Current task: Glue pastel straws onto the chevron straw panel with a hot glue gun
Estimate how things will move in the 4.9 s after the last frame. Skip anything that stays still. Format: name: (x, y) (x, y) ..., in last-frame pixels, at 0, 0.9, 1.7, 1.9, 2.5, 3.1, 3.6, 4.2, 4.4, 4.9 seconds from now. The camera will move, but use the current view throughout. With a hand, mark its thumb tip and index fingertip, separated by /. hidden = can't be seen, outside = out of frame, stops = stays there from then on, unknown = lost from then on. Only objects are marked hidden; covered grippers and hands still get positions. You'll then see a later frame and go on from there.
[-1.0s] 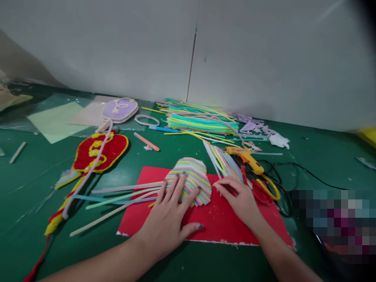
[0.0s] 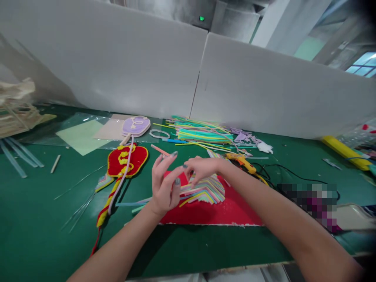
pastel chevron straw panel: (204, 189) (205, 171) (202, 182) (202, 182) (202, 183) (201, 183) (201, 187) (200, 188) stops
left hand: (176, 180)/(186, 168) (194, 170)/(193, 166) (197, 173)/(194, 171) (197, 174)/(194, 171) (193, 169)/(192, 171) (190, 166)/(191, 166) (193, 179)/(190, 172) (188, 178)/(188, 170) (187, 178)/(188, 168) (187, 175)/(188, 164)
right hand: (193, 189)/(190, 182) (221, 161)/(224, 161) (222, 168)/(219, 172) (222, 169)/(219, 172) (220, 170)/(217, 169) (222, 171)/(217, 168) (217, 175)/(219, 174) (217, 180)/(218, 182) (209, 183)/(208, 184) (205, 182)/(203, 183)

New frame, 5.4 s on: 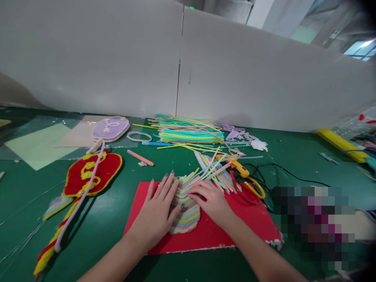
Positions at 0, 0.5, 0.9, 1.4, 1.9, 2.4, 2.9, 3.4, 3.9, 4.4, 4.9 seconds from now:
left hand: (180, 205)/(182, 181) (183, 209)/(188, 185) (181, 208)/(190, 185) (179, 208)/(188, 185) (177, 208)/(189, 187) (180, 207)/(188, 184) (180, 207)/(187, 185) (180, 205)/(187, 185) (192, 162)/(189, 149) (192, 155)/(190, 143) (189, 153)/(188, 143)
right hand: (189, 195)/(188, 196) (191, 193)/(187, 194) (191, 192)/(187, 194) (194, 184)/(189, 184) (184, 143)/(183, 140) (187, 130)/(188, 124) (189, 133)/(189, 130) (185, 136)/(186, 131) (186, 139)/(187, 134) (187, 138)/(188, 133) (193, 144)/(192, 146)

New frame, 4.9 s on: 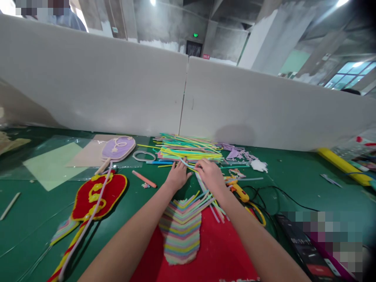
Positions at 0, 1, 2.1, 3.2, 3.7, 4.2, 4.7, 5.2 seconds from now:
light blue straw: (196, 168) (206, 231) (199, 237) (203, 239) (204, 239) (202, 234) (202, 227) (202, 236)
left hand: (191, 173)/(190, 163) (179, 225)/(179, 201) (193, 258)/(177, 223) (192, 257)/(178, 222) (191, 256)/(177, 222) stops
right hand: (195, 168)/(194, 169) (200, 229)/(201, 233) (198, 238)/(196, 242) (199, 239)/(197, 244) (198, 238)/(197, 240) (188, 230)/(188, 227) (187, 226)/(187, 228) (187, 231)/(187, 230)

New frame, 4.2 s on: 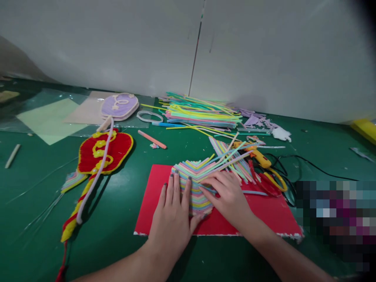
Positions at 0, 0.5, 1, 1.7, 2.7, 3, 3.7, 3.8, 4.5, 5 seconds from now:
light blue straw: (217, 192) (217, 186) (217, 194) (217, 190) (216, 168) (216, 169) (217, 169) stops
left hand: (202, 210)/(190, 180) (203, 210)/(189, 180) (203, 209)/(189, 180) (202, 210)/(189, 180) (203, 210)/(189, 180) (201, 209)/(189, 180) (204, 209)/(190, 179) (204, 209)/(193, 179) (207, 212)/(199, 182) (205, 211)/(200, 181)
right hand: (202, 188)/(201, 185) (201, 184)/(200, 186) (201, 188)/(200, 188) (204, 187)/(199, 184) (199, 181)/(199, 184) (208, 180)/(206, 181) (209, 177)/(211, 178) (209, 177)/(211, 179) (215, 175)/(213, 177) (212, 175)/(216, 177)

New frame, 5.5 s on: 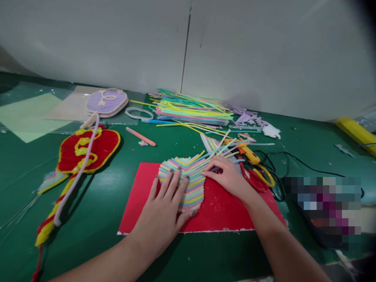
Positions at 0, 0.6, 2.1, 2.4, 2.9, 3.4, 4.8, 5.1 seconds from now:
orange hot glue gun: (248, 153) (248, 153) (248, 153) (248, 153) (248, 153) (248, 153) (279, 127) (230, 151)
left hand: (193, 208)/(189, 179) (194, 208)/(188, 180) (192, 207)/(174, 176) (191, 208)/(174, 176) (191, 207)/(173, 175) (183, 192)/(169, 167) (192, 199)/(189, 171) (191, 195)/(190, 172)
right hand: (202, 172)/(207, 173) (206, 170)/(207, 172) (196, 176)/(196, 178) (194, 176)/(194, 177) (191, 177)/(192, 179) (191, 177)/(191, 180) (278, 140)/(284, 135) (222, 164)/(238, 153)

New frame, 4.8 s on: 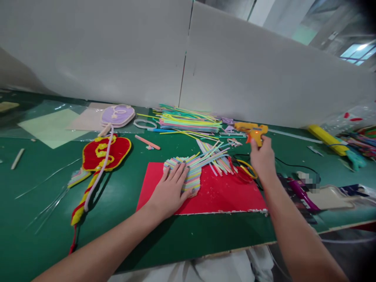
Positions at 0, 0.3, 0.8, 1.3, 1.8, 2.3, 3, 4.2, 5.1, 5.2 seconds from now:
orange hot glue gun: (253, 131) (219, 149) (214, 159) (214, 160) (212, 166) (211, 166) (214, 166) (225, 163) (245, 147) (242, 148)
left hand: (192, 189)/(189, 168) (191, 185)/(190, 168) (184, 173)/(184, 175) (183, 174)/(184, 177) (177, 171)/(181, 169) (176, 173)/(181, 171) (176, 173)/(181, 171) (176, 173)/(181, 170) (174, 167)/(177, 172) (172, 165)/(174, 169)
right hand: (253, 140)/(258, 137) (214, 160)/(226, 152) (213, 172)/(221, 162) (215, 172)/(223, 164) (213, 178)/(220, 170) (214, 179)/(219, 171) (219, 178)/(223, 170) (228, 174)/(233, 167) (240, 155)/(251, 154) (238, 155)/(248, 155)

